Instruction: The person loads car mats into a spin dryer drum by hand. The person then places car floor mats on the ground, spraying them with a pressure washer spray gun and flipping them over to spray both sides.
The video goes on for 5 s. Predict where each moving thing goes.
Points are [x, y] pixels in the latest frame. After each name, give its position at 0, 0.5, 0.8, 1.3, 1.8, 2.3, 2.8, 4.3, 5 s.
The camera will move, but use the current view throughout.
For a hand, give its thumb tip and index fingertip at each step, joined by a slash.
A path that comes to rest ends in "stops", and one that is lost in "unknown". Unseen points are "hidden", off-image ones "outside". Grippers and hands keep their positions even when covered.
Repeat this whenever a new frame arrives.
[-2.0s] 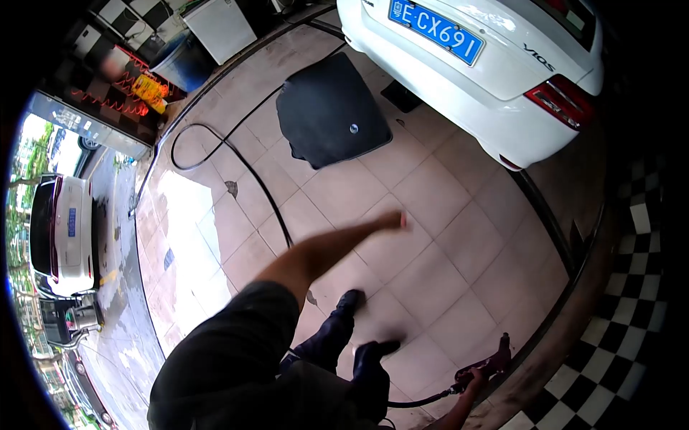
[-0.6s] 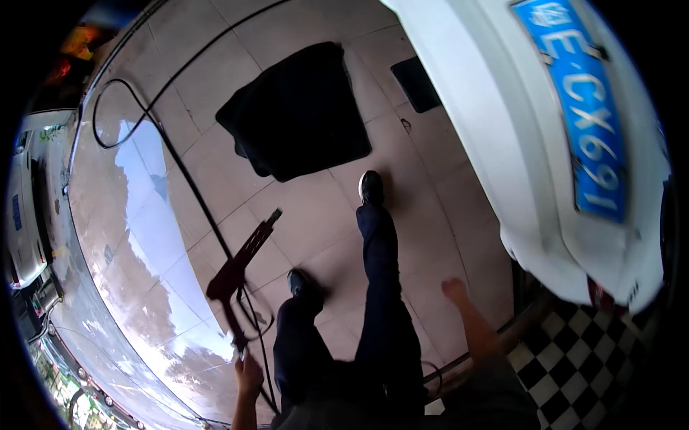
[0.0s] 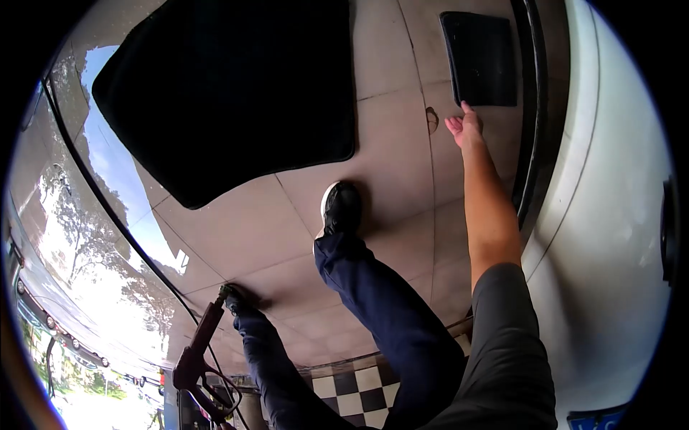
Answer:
small black rectangular car mat: [479, 59] [479, 105] [443, 246] [409, 345] [425, 359] [370, 358] [381, 359] [406, 298] [406, 298]
dark red pressure washer spray gun: [196, 360] [193, 348] [179, 344] [198, 373] outside outside outside outside [391, 389]
black pressure washer hose: [118, 224] [95, 209] [96, 260] [199, 353] outside outside outside outside outside
left hand: [221, 420]/[226, 427] [215, 410]/[219, 416] [205, 403]/[207, 405] [207, 400]/[211, 404] outside outside outside [256, 418]/[245, 413] outside
right hand: [462, 103]/[460, 109] [478, 155]/[474, 157] [448, 276]/[445, 274] [422, 369]/[416, 368] [422, 403]/[419, 399] [391, 398]/[388, 396] [400, 409]/[397, 408] outside [382, 393]/[383, 389]

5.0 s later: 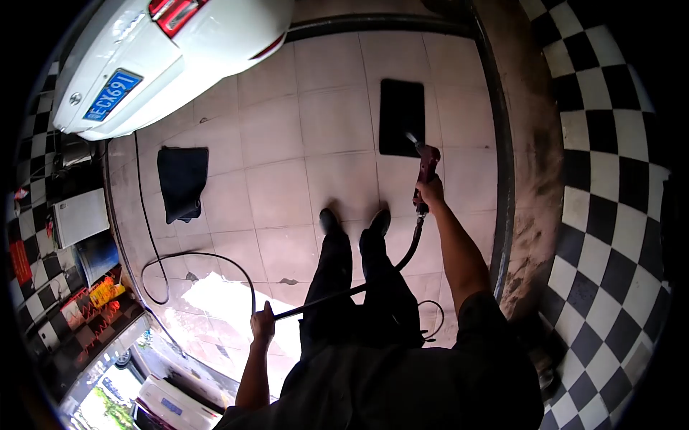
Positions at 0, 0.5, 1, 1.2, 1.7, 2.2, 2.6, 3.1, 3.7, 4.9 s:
dark red pressure washer spray gun: [427, 167] [404, 167] [425, 179] [404, 176] [423, 175] [411, 162] [386, 153] [382, 143] [391, 131] [420, 145]
black pressure washer hose: [239, 267] [267, 241] [264, 238] [263, 239] [260, 239] [259, 237] [257, 235] [254, 232] [251, 230] [248, 231]
left hand: [268, 309]/[268, 303] [284, 289]/[280, 306] [286, 282]/[280, 301] [279, 290]/[275, 308] [279, 283]/[274, 302] [281, 283]/[277, 302] [281, 282]/[276, 301] [283, 277]/[280, 296] [285, 271]/[281, 289] [282, 277]/[279, 296]
right hand: [418, 185]/[422, 181] [401, 188]/[406, 181] [417, 199]/[421, 194] [399, 198]/[403, 192] [411, 195]/[418, 191] [404, 183]/[411, 177] [387, 174]/[392, 167] [383, 161]/[388, 153] [388, 150]/[394, 144] [409, 166]/[413, 162]

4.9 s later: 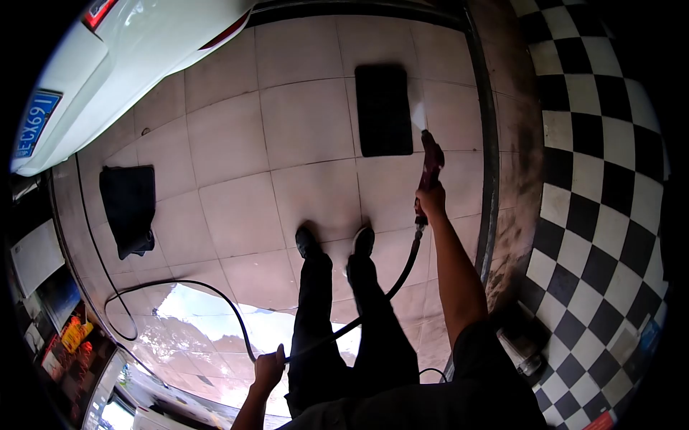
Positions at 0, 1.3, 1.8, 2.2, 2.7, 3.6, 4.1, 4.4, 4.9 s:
small black rectangular car mat: [384, 110] [376, 111] [402, 91] [395, 97] [374, 134] stops
dark red pressure washer spray gun: [432, 167] [448, 215] [441, 202] [474, 208] [431, 199] [413, 208] [415, 200] [436, 205] [405, 205]
black pressure washer hose: [227, 300] [445, 268] [406, 305] [374, 298] [303, 280] [301, 290] [311, 283] [304, 284] [300, 281]
left hand: [281, 347]/[282, 366] [375, 152]/[373, 146] [410, 100]/[401, 100] [379, 107]/[380, 113] [383, 266]/[380, 268] [367, 264]/[366, 268] [370, 255]/[367, 258] stops
right hand: [418, 192]/[423, 187] [443, 237]/[443, 235] [435, 229]/[433, 219] [458, 233]/[460, 224] [424, 226]/[425, 218] [415, 238]/[416, 228] [414, 233]/[416, 223] [426, 237]/[427, 225] [407, 238]/[405, 225]

